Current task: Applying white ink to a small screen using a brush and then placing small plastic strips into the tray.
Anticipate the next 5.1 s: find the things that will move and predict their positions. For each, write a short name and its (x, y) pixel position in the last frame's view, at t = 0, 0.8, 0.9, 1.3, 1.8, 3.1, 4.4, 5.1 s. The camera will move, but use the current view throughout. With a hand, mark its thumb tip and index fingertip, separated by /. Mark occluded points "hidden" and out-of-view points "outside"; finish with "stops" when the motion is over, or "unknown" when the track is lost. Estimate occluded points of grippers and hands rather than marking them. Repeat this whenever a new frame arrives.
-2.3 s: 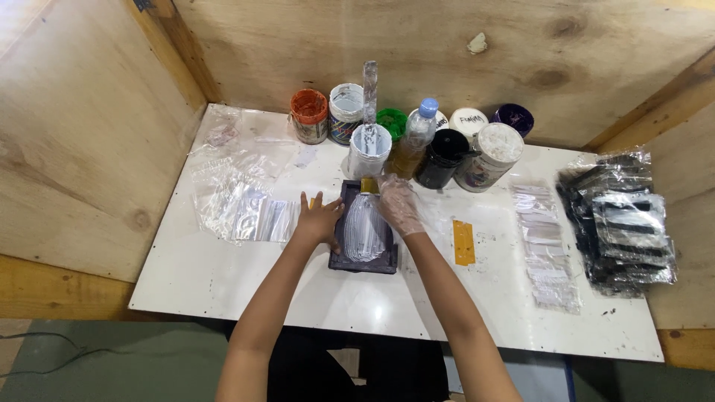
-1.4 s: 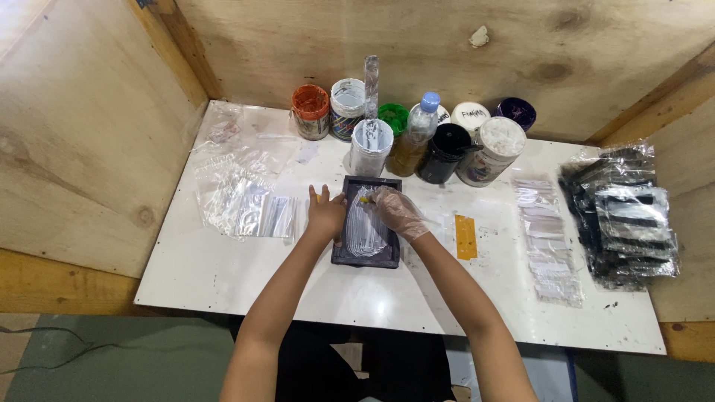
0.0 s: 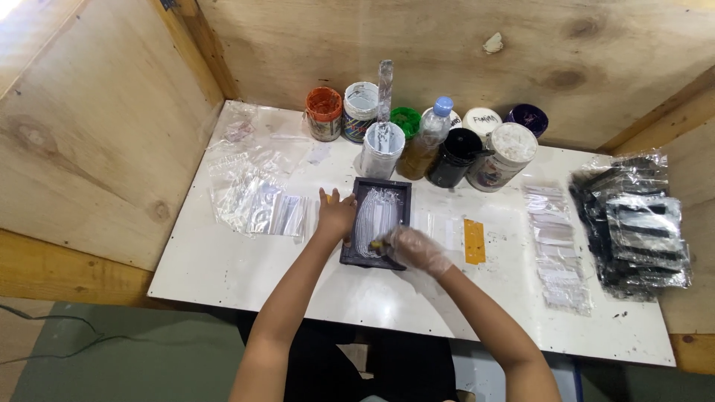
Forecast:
small yellow squeegee: (379, 245) (374, 233) (379, 211) (373, 214) (374, 248) (383, 183) stops
left hand: (345, 224)/(356, 204) (352, 219)/(356, 204) (347, 219)/(355, 204) (343, 231)/(355, 202) (348, 220)/(358, 204) (346, 221)/(356, 204) (346, 245)/(354, 200) (341, 225)/(343, 210)
right hand: (382, 253)/(385, 248) (373, 238)/(385, 236) (371, 214)/(384, 216) (378, 225)/(380, 223) (384, 253)/(383, 247) (405, 200)/(419, 180) (394, 239)/(420, 211) (398, 236)/(406, 223)

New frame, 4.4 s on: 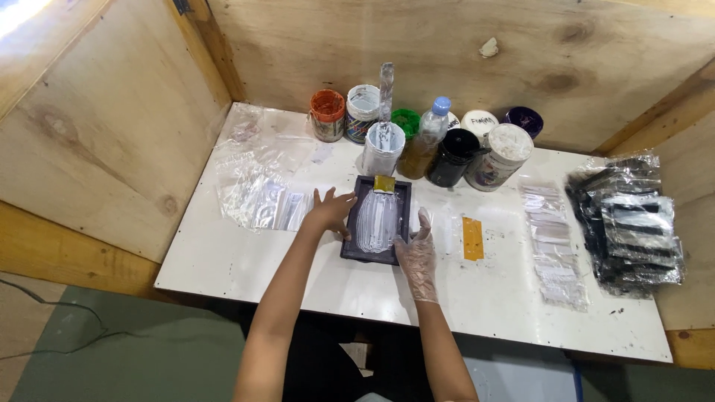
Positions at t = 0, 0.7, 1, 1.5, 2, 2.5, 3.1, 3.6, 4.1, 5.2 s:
dark rectangular screen-printing frame: (377, 220) (377, 219) (377, 217) (377, 218) (384, 216) (464, 214) (382, 226) (351, 215) stops
small yellow squeegee: (384, 183) (384, 183) (384, 178) (385, 178) (396, 176) (484, 175) (388, 183) (361, 177) stops
left hand: (347, 243)/(355, 200) (343, 224)/(345, 210) (342, 223)/(343, 211) (340, 222)/(343, 210) (343, 224)/(344, 209) (342, 224)/(344, 207) (338, 221)/(343, 209) (329, 202)/(327, 196) (326, 208)/(327, 194) (326, 208)/(326, 197)
right hand: (394, 237)/(420, 210) (399, 235)/(406, 222) (400, 237)/(406, 226) (400, 236)/(407, 229) (407, 234)/(418, 227) (484, 241)/(503, 238) (408, 239)/(416, 232) (376, 231)/(382, 225) (372, 233)/(374, 228) (469, 244)/(494, 228)

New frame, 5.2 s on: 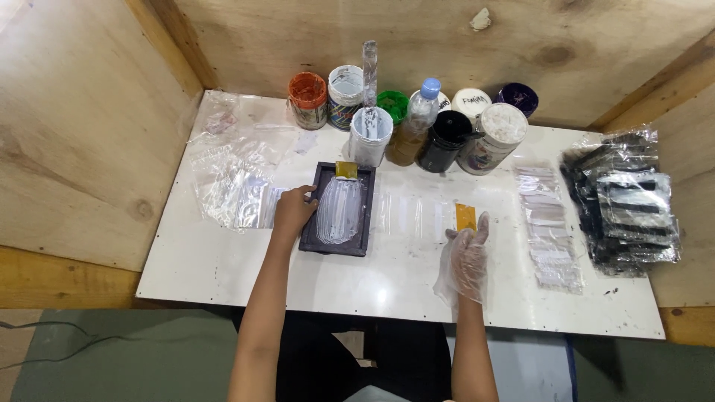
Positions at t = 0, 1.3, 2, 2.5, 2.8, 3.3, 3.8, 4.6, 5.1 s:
small yellow squeegee: (346, 170) (347, 168) (347, 181) (341, 231) (347, 186) (341, 232) (341, 203) (336, 216) (344, 189)
left hand: (314, 203)/(313, 190) (310, 212)/(311, 194) (310, 196)/(313, 197) (318, 188)/(315, 200) stops
right hand: (465, 234)/(490, 217) (354, 161)/(354, 162) (353, 180)/(356, 179) (349, 235)/(345, 231) (356, 187)/(354, 185) (346, 237)/(347, 234) (342, 206)/(348, 207) (337, 215)/(343, 219) (341, 195)/(345, 197)

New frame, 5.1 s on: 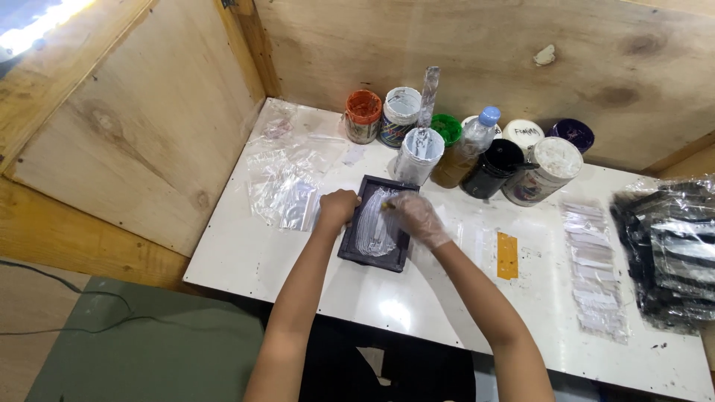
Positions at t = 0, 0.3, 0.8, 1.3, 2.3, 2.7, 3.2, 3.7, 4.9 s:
dark rectangular screen-printing frame: (379, 223) (379, 223) (381, 223) (378, 224) (380, 223) (384, 223) (382, 221) (365, 208) (371, 224)
small yellow squeegee: (388, 205) (384, 208) (371, 248) (384, 182) (387, 184) (387, 184) (387, 184) (369, 170) (365, 184)
clear plastic strip with white bands: (435, 235) (435, 235) (435, 235) (435, 235) (435, 235) (435, 235) (435, 235) (443, 239) (460, 242)
left hand: (357, 202)/(352, 214) (357, 203)/(351, 215) (360, 201)/(354, 213) (356, 201)/(352, 212) (366, 213)/(357, 204) (367, 216)/(359, 200) (360, 205)/(353, 201) (351, 199)/(346, 199) (350, 208)/(342, 204)
right hand: (384, 211)/(386, 213) (387, 212)/(389, 213) (377, 254)/(371, 249) (384, 184)/(382, 178) (529, 244)/(525, 224) (509, 260)/(516, 238) (488, 255)/(506, 235) (493, 253)/(512, 236) (523, 259)/(535, 247)

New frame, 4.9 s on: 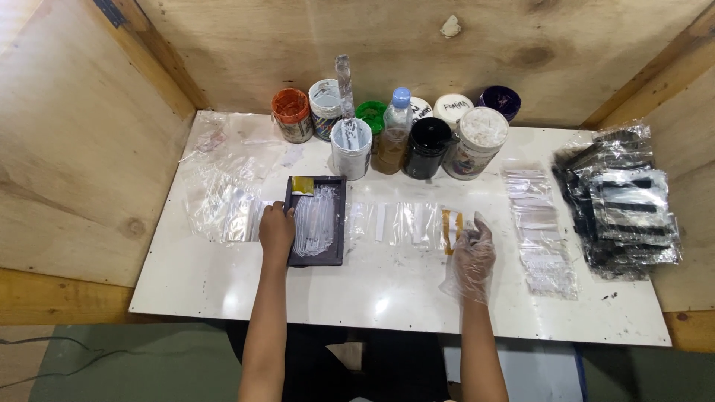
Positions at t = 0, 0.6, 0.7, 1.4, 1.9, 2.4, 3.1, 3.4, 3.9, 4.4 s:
clear plastic strip with white bands: (400, 226) (409, 230) (413, 230) (458, 218) (530, 204) (529, 207) (538, 212) (536, 215) stops
left hand: (289, 210)/(282, 207) (353, 210)/(356, 201) (355, 212)/(355, 202) (422, 191)/(422, 186) (527, 151)/(533, 149) (523, 141)/(524, 142) (532, 159)/(535, 139) (513, 180)/(516, 159) (415, 213)/(413, 193) (274, 236)/(266, 226)
right hand: (461, 232)/(471, 219) (482, 232)/(491, 221) (482, 232)/(488, 220) (498, 237)/(511, 229) (533, 250)/(547, 252) (551, 248)/(571, 251) (551, 262)/(569, 261) (544, 269)/(564, 266) (562, 269)/(594, 275) (405, 216)/(422, 197)

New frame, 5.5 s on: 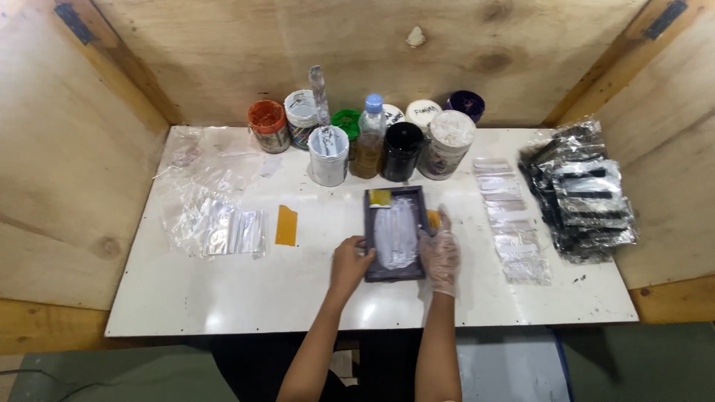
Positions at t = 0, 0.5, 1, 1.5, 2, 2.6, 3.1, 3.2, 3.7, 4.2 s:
dark rectangular screen-printing frame: (397, 233) (455, 230) stops
small yellow squeegee: (380, 198) (440, 194) (440, 193) (440, 194) (446, 189) stops
left hand: (373, 250)/(365, 240) (433, 245)/(422, 233) (430, 207)/(428, 196) (430, 194)/(432, 187) (441, 185)/(441, 183) (442, 186)/(441, 181) (380, 205)/(379, 203) (348, 212)/(344, 217) (253, 244)/(249, 242) (244, 240)/(247, 236)
right hand: (421, 231)/(442, 208) (480, 231)/(503, 214) (534, 217)/(530, 206) (534, 234)/(536, 225) (533, 233)/(535, 223) (526, 232)/(531, 222) (521, 233)/(523, 222) (520, 229)/(517, 220) (479, 213)/(475, 212) (325, 220)/(323, 218)

